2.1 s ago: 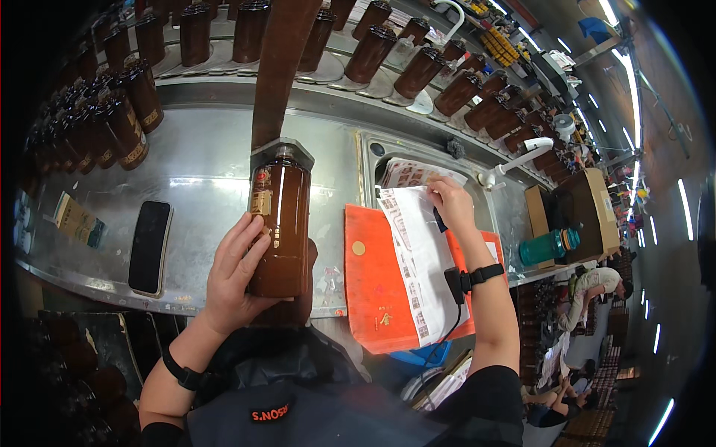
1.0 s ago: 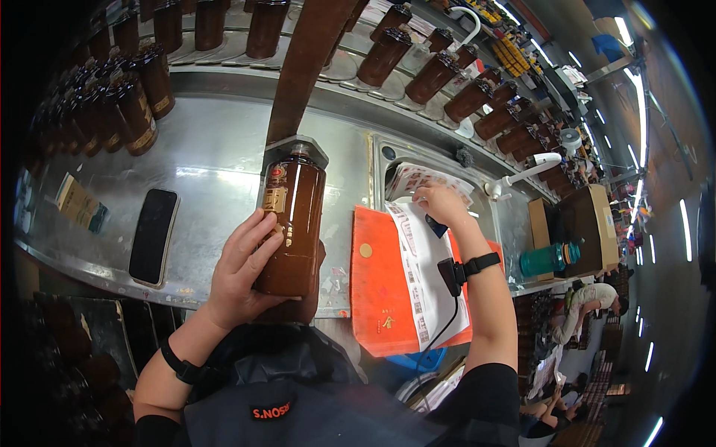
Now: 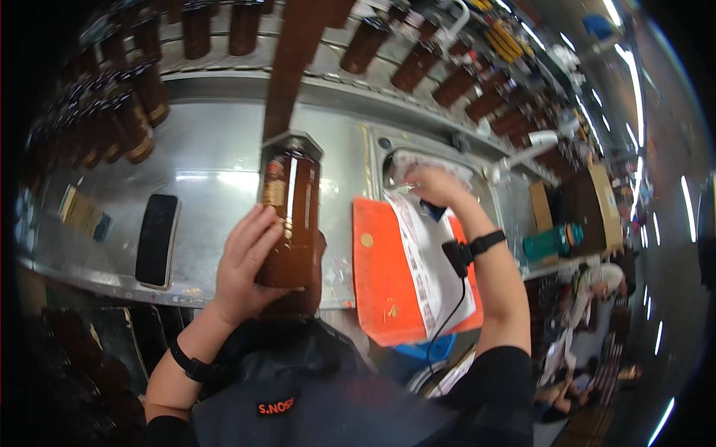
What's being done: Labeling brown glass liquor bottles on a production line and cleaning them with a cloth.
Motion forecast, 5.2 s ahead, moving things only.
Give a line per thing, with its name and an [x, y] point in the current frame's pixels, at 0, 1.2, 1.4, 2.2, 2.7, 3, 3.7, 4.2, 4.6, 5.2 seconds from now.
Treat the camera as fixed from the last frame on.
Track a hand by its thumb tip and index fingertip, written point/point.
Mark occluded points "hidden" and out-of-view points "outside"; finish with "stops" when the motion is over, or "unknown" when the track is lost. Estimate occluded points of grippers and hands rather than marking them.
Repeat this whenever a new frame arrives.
small blue scraper: [433, 209] hidden hidden hidden [568, 334] [579, 381] [478, 262] [429, 195] [432, 191] [352, 209]
translucent white cover paper strip: [432, 263] [440, 254] [440, 255] [434, 266] [542, 264] [569, 349] hidden hidden hidden hidden
clear decal with gold text panel: hidden hidden hidden hidden [415, 223] [415, 223] [415, 223] [413, 208] [402, 187] [303, 209]
left hand: [295, 281]/[281, 227] [296, 280]/[275, 221] [294, 278]/[276, 219] [296, 280]/[273, 217] [293, 278]/[272, 215] [294, 278]/[272, 215] [297, 285]/[275, 223] [288, 287]/[261, 222] [302, 287]/[295, 221] [299, 277]/[251, 181]
right hand: [415, 191]/[406, 186] [428, 320]/[432, 322] [431, 321]/[436, 324] [439, 328]/[441, 321] [598, 314]/[600, 308] [601, 360]/[606, 357] [459, 242]/[457, 225] [402, 205]/[396, 193] [410, 168]/[407, 163] [306, 184]/[303, 181]

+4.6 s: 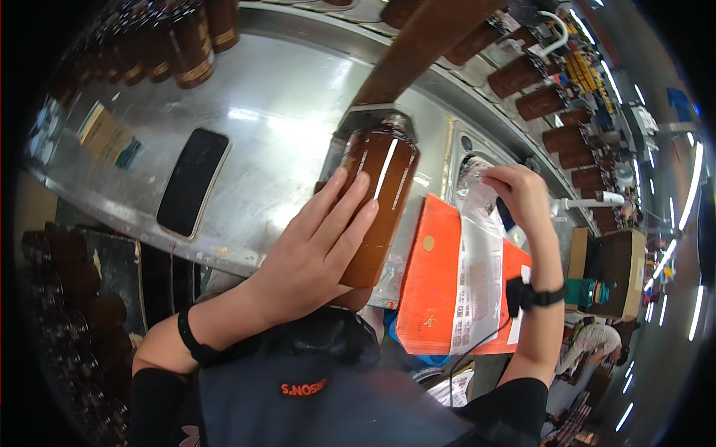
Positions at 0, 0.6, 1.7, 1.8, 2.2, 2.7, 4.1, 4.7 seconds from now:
brown glass liquor bottle: [374, 201] [357, 203] [368, 198] stops
small blue scraper: [505, 212] [450, 222] [457, 204] [441, 232] [416, 264] [425, 215] [422, 232] [420, 223]
clear decal with gold text panel: [479, 199] [395, 204] [384, 195] [380, 193] [383, 199] [377, 197] stops
left hand: [352, 277]/[371, 208] [363, 276]/[331, 147] [366, 189]/[342, 150] [369, 193]/[348, 158] [380, 222]/[356, 155] [384, 134]/[372, 123] [375, 206]/[372, 173] [385, 251]/[367, 165]
right hand: [490, 181]/[489, 174] [404, 174]/[400, 168] [426, 140]/[438, 120] [409, 173]/[425, 146] [386, 214]/[411, 162] [411, 154]/[428, 129] [394, 177]/[399, 151] [395, 168]/[394, 151]

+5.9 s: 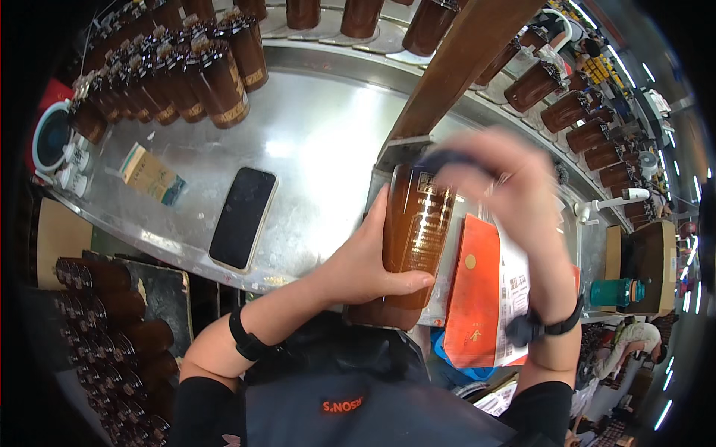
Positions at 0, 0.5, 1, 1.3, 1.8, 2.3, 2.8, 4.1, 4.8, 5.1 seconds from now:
brown glass liquor bottle: [418, 229] [401, 241] [414, 226] [418, 226] [402, 230] [392, 244] [390, 240] [409, 240] stops
small blue scraper: [450, 165] [443, 213] [396, 305] [430, 248] [439, 251] [550, 243] hidden hidden hidden [604, 90]
clear decal with gold text panel: [428, 220] [413, 231] [426, 219] [430, 217] [410, 228] [401, 236] [397, 234] [419, 231] stops
large white sheet of band decals: hidden hidden hidden hidden hidden hidden [526, 219] [577, 212] [532, 48] [507, 39]
left hand: [426, 285]/[394, 186] [402, 328]/[381, 198] [396, 292]/[383, 205] [397, 295]/[385, 206] [397, 297]/[386, 207] [373, 321]/[372, 235] [371, 314]/[370, 235] [387, 291]/[388, 200] [433, 85]/[410, 11] [419, 44]/outside
right hand: [448, 175]/[440, 147] [470, 200]/[469, 180] [437, 277]/[418, 277] [447, 267]/[435, 256] [461, 267]/[454, 249] [540, 219]/[536, 214] [541, 238]/[533, 231] [638, 194]/[637, 190] unknown

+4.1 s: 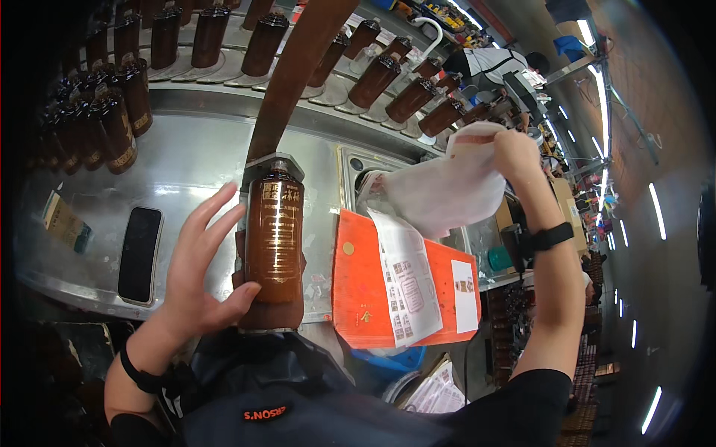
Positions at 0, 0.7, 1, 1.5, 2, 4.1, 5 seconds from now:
small blue scraper: hidden hidden [443, 73] [430, 174] [538, 190] [392, 217] [395, 211]
large white sheet of band decals: [442, 188] [366, 56] [346, 53] [357, 131] [427, 155] [335, 161] [326, 157]
left hand: [252, 281]/[235, 202] [283, 107]/[266, 44] [272, 73]/[274, 19] [279, 99]/[284, 89] [345, 90]/[354, 58] [227, 181]/[257, 149] [220, 150]/[222, 128]
right hand: [501, 154]/[500, 152] [473, 18]/[485, 10] [437, 40]/[447, 33] [427, 144]/[432, 137] [508, 163]/[499, 150] [379, 201]/[385, 204] [381, 196]/[385, 197]

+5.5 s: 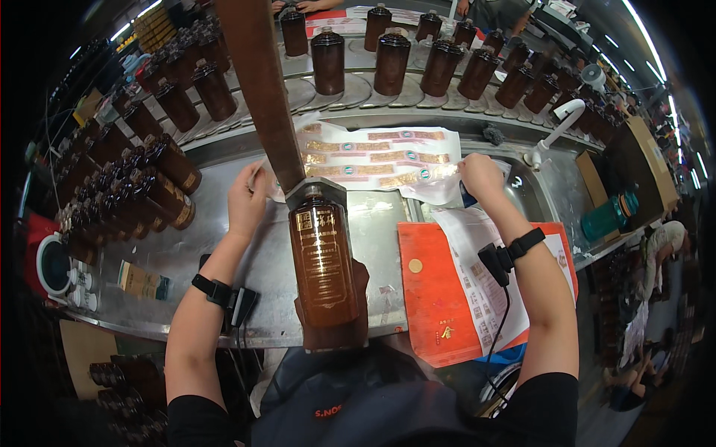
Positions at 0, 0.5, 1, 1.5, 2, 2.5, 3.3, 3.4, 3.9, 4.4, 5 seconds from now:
brown glass liquor bottle: [323, 259] [323, 259] [323, 259] [323, 259] [323, 259] [315, 252] [307, 253] stops
small blue scraper: [468, 196] [521, 196] [523, 193] [403, 347] [446, 367] [524, 361] [450, 336] [443, 334] [415, 323] [413, 318] [408, 310]
clear decal with gold text panel: [322, 255] [322, 255] [322, 255] [322, 255] [322, 255] [307, 245] hidden hidden hidden hidden hidden
large white sheet of band decals: [367, 160] [350, 162] stops
gold band decal with green emblem: [423, 174] [478, 192] [491, 190] [276, 316] [318, 324] [412, 300] [280, 378] [290, 365] [326, 289] [326, 286] [331, 284]
left hand: [263, 177]/[265, 168] [255, 186]/[258, 181] [230, 188]/[217, 186] [335, 357]/[366, 232] [288, 336]/[287, 326] [335, 315]/[298, 247] [296, 417]/[330, 349] [291, 387]/[292, 369] [290, 288]/[288, 294] [289, 286]/[288, 292] [294, 284]/[293, 288]
right hand: [461, 167]/[465, 171] [507, 187]/[511, 188] [507, 177]/[513, 176] [339, 299]/[351, 291] [413, 318]/[416, 309] [503, 296]/[502, 291] [352, 408]/[339, 395] [374, 360]/[382, 353] [385, 280]/[384, 279] [380, 275]/[379, 276] [377, 274]/[377, 278]

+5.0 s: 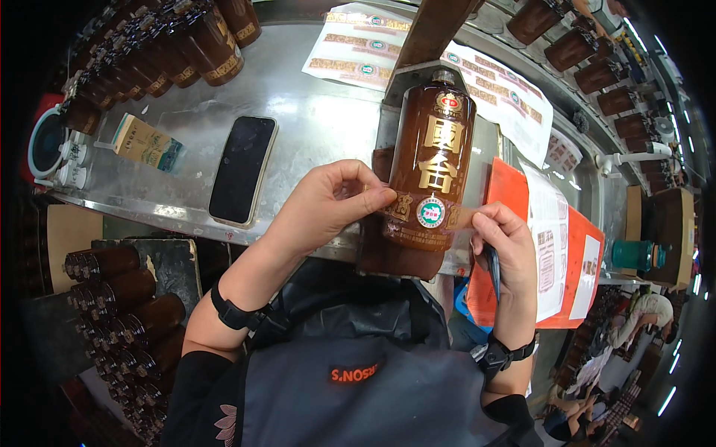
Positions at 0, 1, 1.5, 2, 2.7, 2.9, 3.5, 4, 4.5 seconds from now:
brown glass liquor bottle: [432, 165] [432, 167] [431, 168] [437, 170] [432, 170] [444, 175] [420, 166] [421, 164] [433, 171]
small blue scraper: [493, 268] [476, 265] [473, 266] [502, 216] [469, 231] [479, 233] [475, 227] [483, 206] [489, 201]
gold band decal with green emblem: [431, 211] [433, 213] [427, 214] [422, 215] [399, 209] [402, 210] [396, 206] stops
left hand: [385, 197]/[380, 200] [414, 200]/[404, 151] [407, 203]/[404, 154] [415, 209]/[379, 131] [413, 202]/[385, 124] [419, 247]/[393, 124] [390, 242]/[385, 136] [391, 239]/[391, 139] [394, 237]/[397, 132]
right hand: [476, 218]/[472, 220] [460, 210]/[452, 184] [457, 209]/[449, 182] [514, 182]/[492, 171] [475, 222]/[473, 208] [489, 227]/[487, 208] [471, 216]/[469, 199] [481, 199]/[480, 184] [485, 202]/[482, 184]

